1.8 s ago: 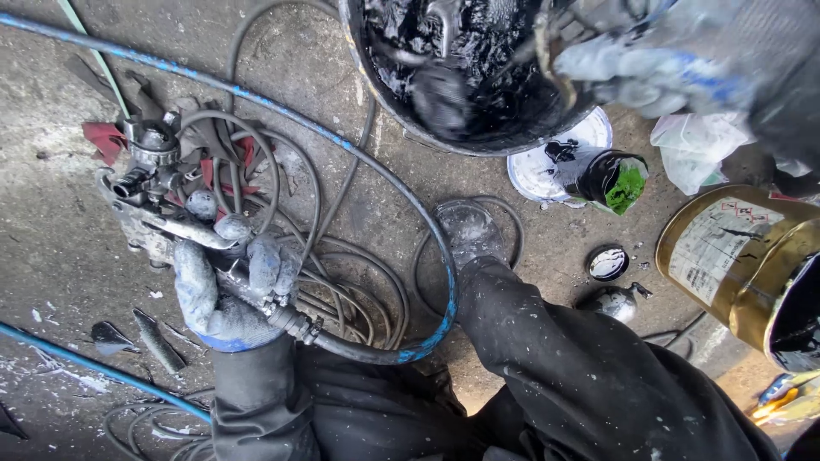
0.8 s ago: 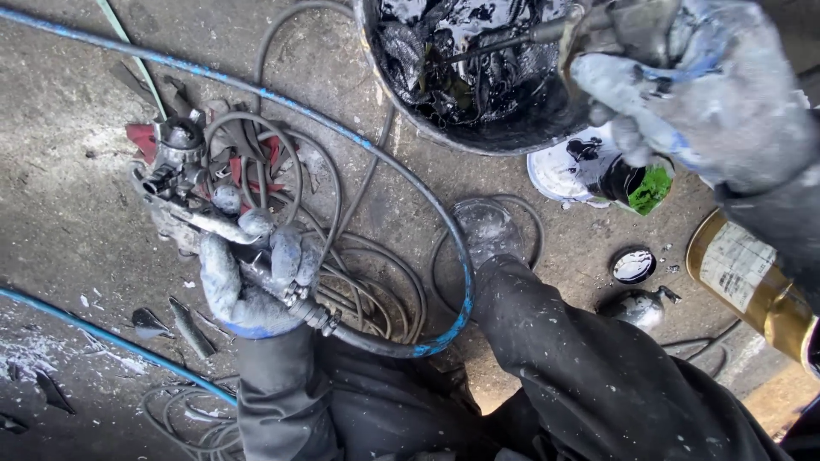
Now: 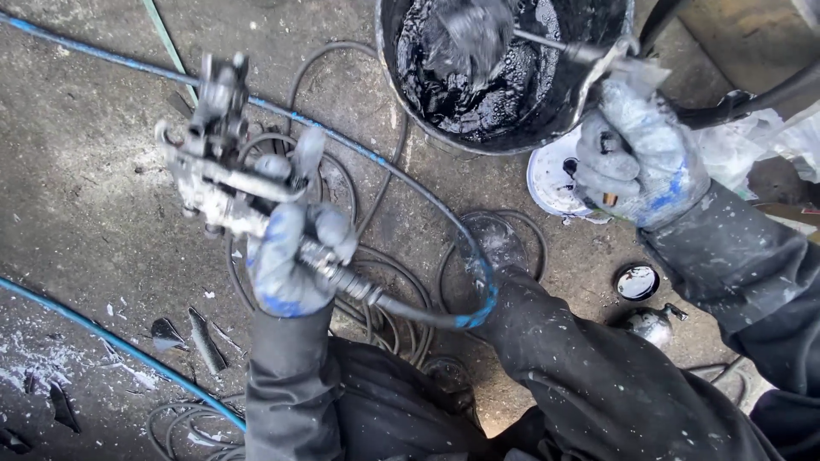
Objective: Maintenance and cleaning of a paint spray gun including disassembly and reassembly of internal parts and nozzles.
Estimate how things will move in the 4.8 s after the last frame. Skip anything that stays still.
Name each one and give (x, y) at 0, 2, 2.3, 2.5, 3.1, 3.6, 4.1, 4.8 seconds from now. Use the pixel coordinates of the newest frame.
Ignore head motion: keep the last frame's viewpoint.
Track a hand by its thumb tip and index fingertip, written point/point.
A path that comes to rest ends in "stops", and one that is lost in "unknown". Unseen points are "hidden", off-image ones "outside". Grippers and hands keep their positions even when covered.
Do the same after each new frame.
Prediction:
paint-stained metal spray gun with blue hose: (218, 173) (171, 166) (97, 347) (55, 395) (285, 347) (280, 321) (260, 326) (310, 307)
air blow gun with long thin tube: (612, 64) (742, 201) (662, 219) (609, 213) (548, 236) (573, 282) (543, 279) (543, 279)
flat brass multi-wrench: hidden (615, 67) (555, 119) (527, 143) (476, 188) (474, 196) (474, 196) (453, 232)
black paint-soaked rag: (469, 38) (449, 112) hidden hidden hidden hidden hidden hidden
left hand: (289, 210)/(305, 148) (282, 174)/(284, 144) (130, 392)/(240, 327) (114, 427)/(207, 377) (306, 345)/(337, 335) (303, 327)/(326, 292) (298, 333)/(326, 306) (333, 333)/(360, 289)
right hand: (611, 94)/(605, 125) (756, 198)/(719, 215) (671, 223)/(656, 282) (617, 235)/(601, 272) (557, 232)/(571, 260) (584, 279)/(581, 273) (498, 231)/(491, 203) (446, 246)/(428, 221)

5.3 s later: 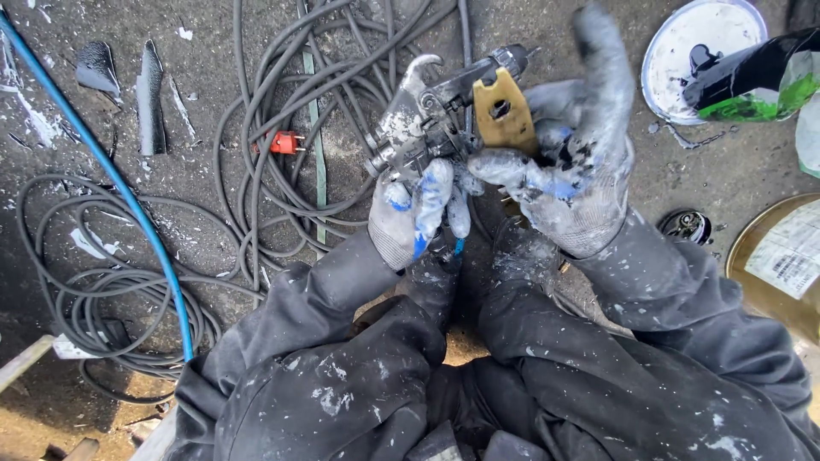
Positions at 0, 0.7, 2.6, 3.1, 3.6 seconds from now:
paint-stained metal spray gun with blue hose: (418, 125) (426, 139) (495, 174) (472, 151) (464, 140)
flat brass multi-wrench: (506, 128) (503, 143) hidden hidden (575, 100)
left hand: (432, 180)/(448, 152) (443, 184)/(454, 175) (504, 209)/(485, 207) (431, 183)/(479, 188) (439, 168)/(477, 167)
right hand: (471, 175)/(588, 29) (473, 170)/(529, 52) (565, 66)/(572, 80) unknown

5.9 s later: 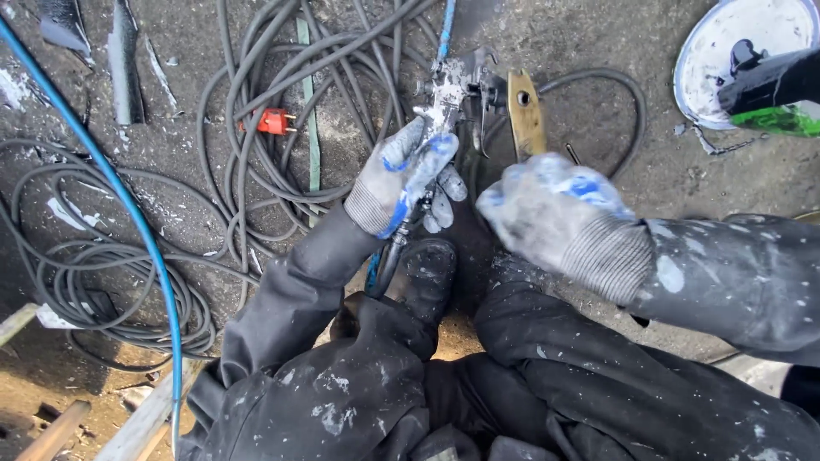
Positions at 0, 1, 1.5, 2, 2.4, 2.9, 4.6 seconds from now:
paint-stained metal spray gun with blue hose: (448, 96) (417, 79) (456, 87) (458, 75) (481, 101) (485, 103) (532, 143)
flat brass multi-wrench: (527, 125) (528, 76) (557, 105) (607, 25) (621, 26) stops
left hand: (440, 147)/(451, 136) (384, 124)/(423, 137) (436, 146)/(454, 143) (420, 155)/(439, 112) (486, 182)/(481, 142) (481, 178)/(465, 128) (496, 203)/(493, 142)
right hand: (509, 214)/(513, 206) (572, 127)/(589, 53) (562, 138)/(571, 88) (588, 45)/(606, 16) (543, 77)/(542, 104) (532, 87)/(550, 102) (573, 142)/(540, 152)

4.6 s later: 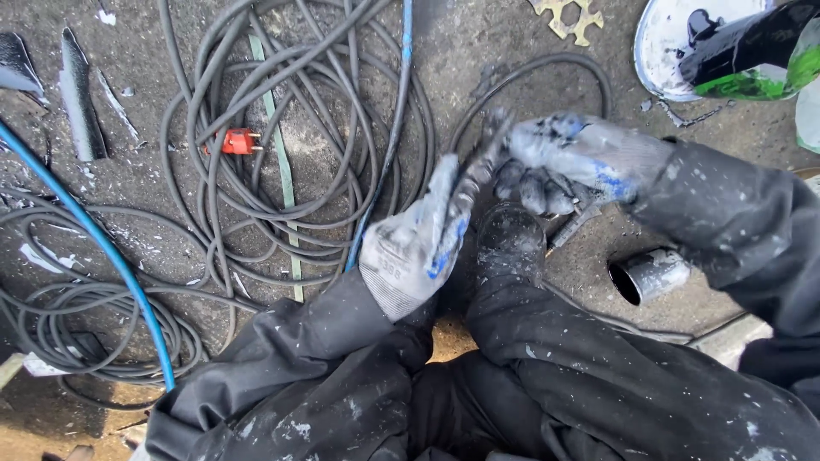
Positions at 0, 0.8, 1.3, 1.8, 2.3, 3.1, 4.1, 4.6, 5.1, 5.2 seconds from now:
paint-stained metal spray gun with blue hose: (484, 154) (385, 104) (290, 85) (351, 101) (340, 108) (347, 133) (446, 99) (425, 159) (412, 73) (373, 39)
flat brass multi-wrench: (564, 15) (539, 15) outside (447, 114) (438, 130) (440, 145) (429, 157) (419, 167) (467, 106) (455, 107)
left hand: (458, 216)/(444, 158) (358, 174)/(389, 170) (306, 162)/(312, 128) (367, 172)/(382, 170) (338, 186)/(374, 191) (353, 197)/(364, 211) (405, 166)/(413, 160) (416, 202)/(422, 138) (360, 168)/(378, 140) (321, 158)/(355, 133)
right hand: (530, 145)/(501, 156) (516, 69)/(548, 19) outside/(580, 3) (473, 171)/(463, 159) (474, 180)/(468, 175) (460, 190)/(451, 184) (408, 165)/(384, 150) (400, 209)/(397, 127) (468, 250)/(455, 218) (491, 198)/(491, 175)

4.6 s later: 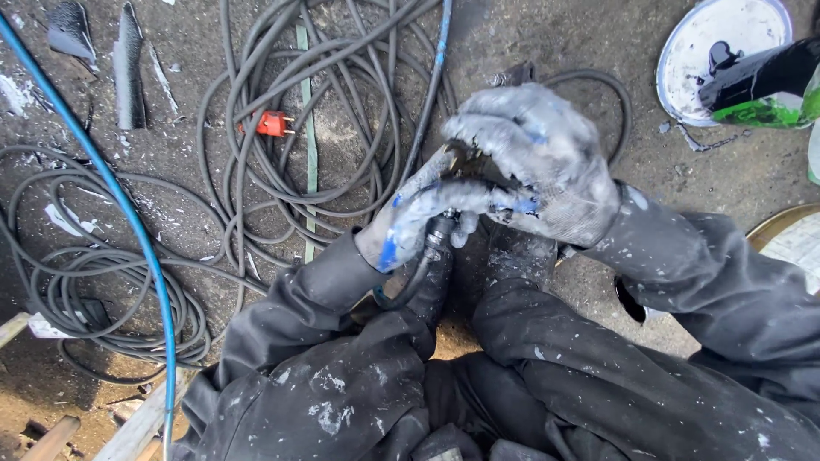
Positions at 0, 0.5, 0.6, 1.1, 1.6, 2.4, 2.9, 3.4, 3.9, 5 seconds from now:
paint-stained metal spray gun with blue hose: (459, 160) (460, 77) (429, 42) (465, 93) (497, 193) (419, 65) (492, 96) (520, 137) (502, 144) (519, 120)
flat brass multi-wrench: (471, 156) (509, 111) (498, 110) (528, 146) (597, 199) (612, 107) (571, 115) (590, 145) (588, 158) (583, 56)
left hand: (447, 199)/(456, 140) (401, 161)/(418, 137) (368, 146)/(400, 127) (394, 166)/(439, 174) (392, 246)/(435, 220) (374, 169)/(413, 159) (451, 204)/(465, 180) (438, 211)/(464, 185) (410, 186)/(443, 186) (468, 206)/(465, 172)
right hand: (440, 199)/(449, 121) (493, 249)/(483, 217) (517, 202)/(520, 181) (537, 212)/(511, 218) (752, 101)/(742, 68) (558, 174)/(593, 135) (525, 175)/(558, 149) (610, 78)/(614, 46) (594, 107)/(586, 97) (570, 111)/(582, 136)

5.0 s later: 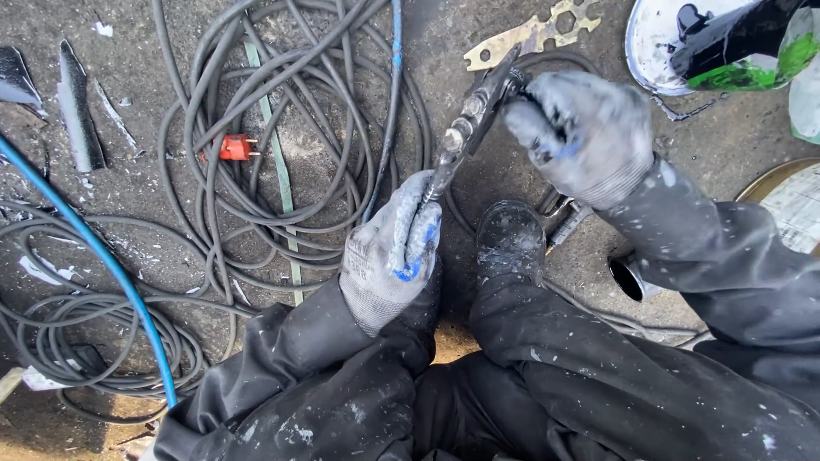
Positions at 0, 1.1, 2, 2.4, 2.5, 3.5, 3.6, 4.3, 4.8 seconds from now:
paint-stained metal spray gun with blue hose: (471, 118) (459, 113) (358, 85) (270, 72) (224, 77) (121, 190) (151, 160) (300, 140) (289, 170)
small dark metal fluid nozzle: hidden (527, 104) (575, 131) (537, 110) (536, 91) (587, 86) (608, 89) (604, 78) (570, 96)
left hand: (431, 211)/(423, 177) (421, 220)/(424, 188) (315, 197)/(358, 194) (289, 225)/(323, 171) (288, 237)/(290, 160) (256, 226)/(202, 157) (278, 227)/(239, 149) (376, 227)/(368, 176) (375, 267)/(376, 187)
right hand: (524, 101)/(541, 125) (540, 118)/(539, 126) (581, 152)/(570, 120) (548, 137)/(547, 89) (547, 124)/(547, 72) (580, 101)/(593, 87) (604, 100)/(615, 94) (608, 105)/(608, 79) (576, 117)/(579, 92)

